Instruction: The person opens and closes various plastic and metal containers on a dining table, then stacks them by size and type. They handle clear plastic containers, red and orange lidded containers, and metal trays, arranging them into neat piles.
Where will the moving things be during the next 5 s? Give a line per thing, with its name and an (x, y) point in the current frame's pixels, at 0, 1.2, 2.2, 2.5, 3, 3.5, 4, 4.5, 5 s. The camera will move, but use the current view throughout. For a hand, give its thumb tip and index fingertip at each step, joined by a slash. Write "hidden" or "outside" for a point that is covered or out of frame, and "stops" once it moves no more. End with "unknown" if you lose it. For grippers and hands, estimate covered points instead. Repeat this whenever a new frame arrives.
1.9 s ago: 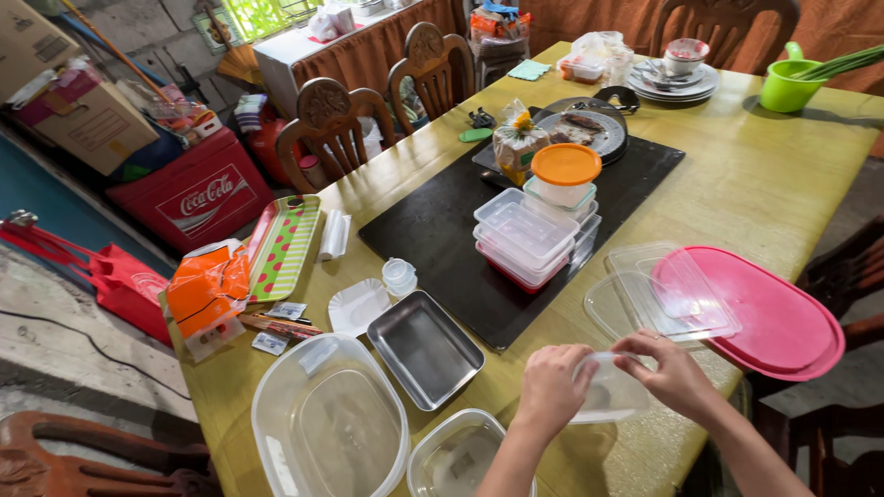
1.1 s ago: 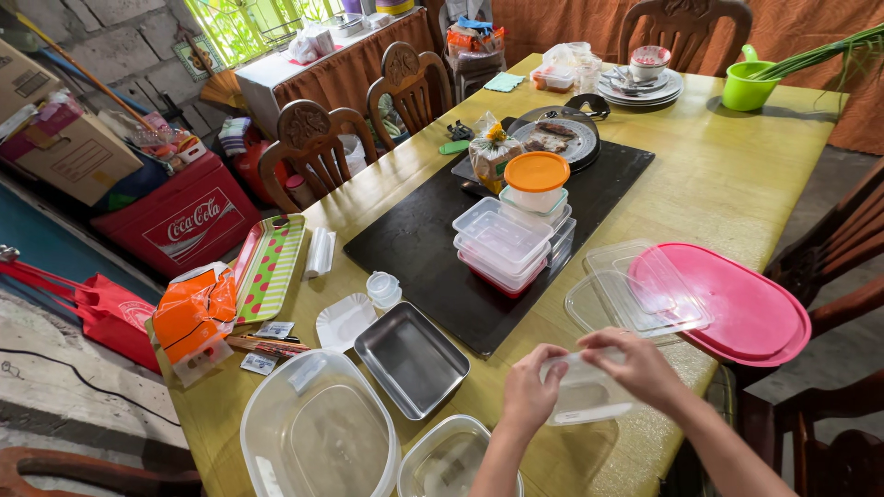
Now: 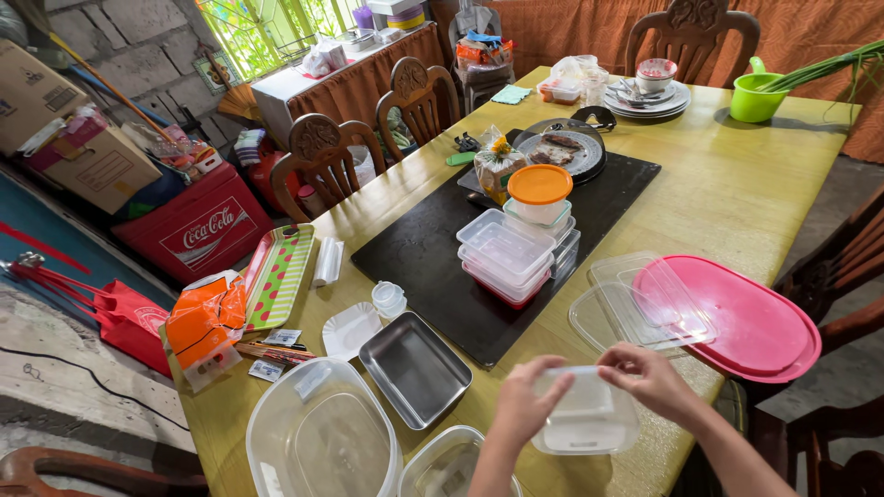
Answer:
small clear lidded plastic container: (584, 411) (563, 340) (477, 301) (474, 309) stops
clear square plastic container: (449, 469) (449, 469) (449, 469) (449, 469) (449, 469) (449, 469) (504, 451) (571, 362) (574, 351)
left hand: (562, 377)/(556, 368) (544, 355)/(536, 337) (451, 310)/(437, 323) (451, 330)/(450, 336) (447, 329)/(450, 332) (454, 401)/(447, 396) (475, 398)/(469, 386) (540, 376)/(518, 353) (539, 366)/(519, 346)
right hand: (600, 371)/(600, 373) (590, 314)/(574, 330) (605, 338)/(591, 348) (596, 355)/(583, 364) (590, 362)/(577, 372) (575, 391)/(566, 396) (533, 425)/(531, 414) (642, 341)/(621, 319) (639, 341)/(618, 319)

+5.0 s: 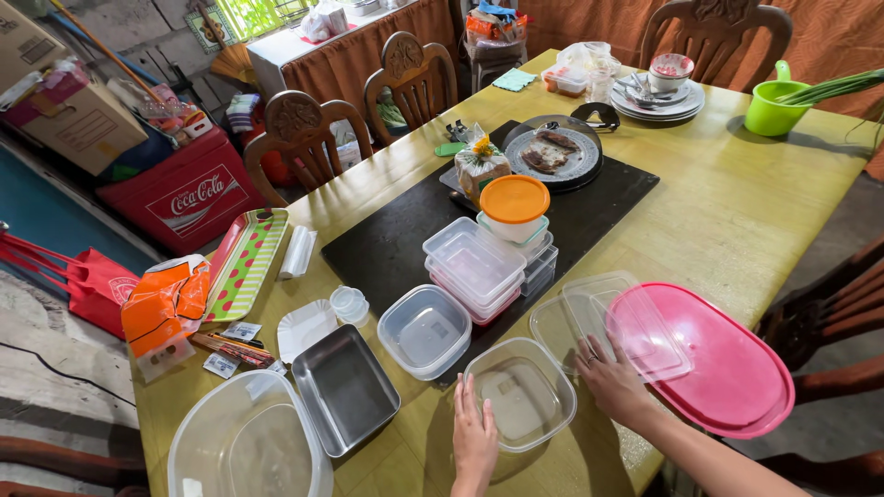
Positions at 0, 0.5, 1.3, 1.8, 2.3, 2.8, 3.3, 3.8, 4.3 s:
clear square plastic container: (519, 395) (535, 396) (535, 402) (522, 397) (512, 396) (508, 378) (494, 356) (493, 365) (511, 383)
clear square plastic lid: (576, 331) (587, 323) (530, 387) (523, 386) (521, 391) (527, 392) (516, 382) (519, 383) (529, 386)
left hand: (486, 401)/(469, 375) (488, 397)/(475, 372) (483, 383)/(476, 372) (475, 382)/(469, 370) (480, 352)/(479, 361) (490, 357)/(480, 351) (511, 385)/(479, 358) (513, 385)/(481, 358) (518, 370)/(504, 340)
right hand: (599, 383)/(581, 354) (598, 341)/(588, 330) (562, 356)/(557, 345) (551, 359)/(548, 332) (504, 360)/(508, 330) (505, 365)/(503, 328) (520, 364)/(528, 327) (520, 371)/(528, 333) (523, 370)/(517, 336)

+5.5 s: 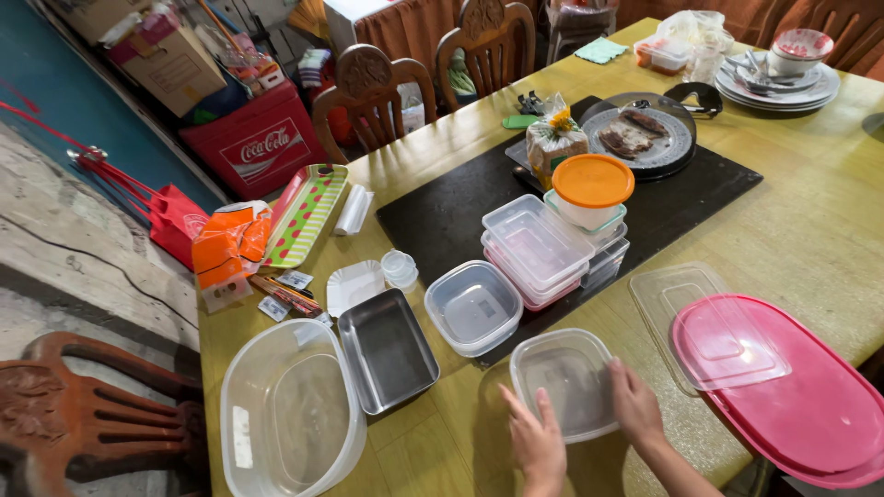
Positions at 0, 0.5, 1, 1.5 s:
clear square plastic container: (566, 387) (530, 372) (456, 300) (469, 298)
clear square plastic lid: (566, 381) (530, 365) (455, 293) (468, 289)
left hand: (543, 392)/(504, 383) (481, 392)/(465, 365) (426, 311)/(419, 315) (435, 311)/(426, 318)
right hand: (615, 363)/(612, 364) (594, 355)/(579, 345) (594, 384)/(592, 374) (667, 382)/(674, 365)

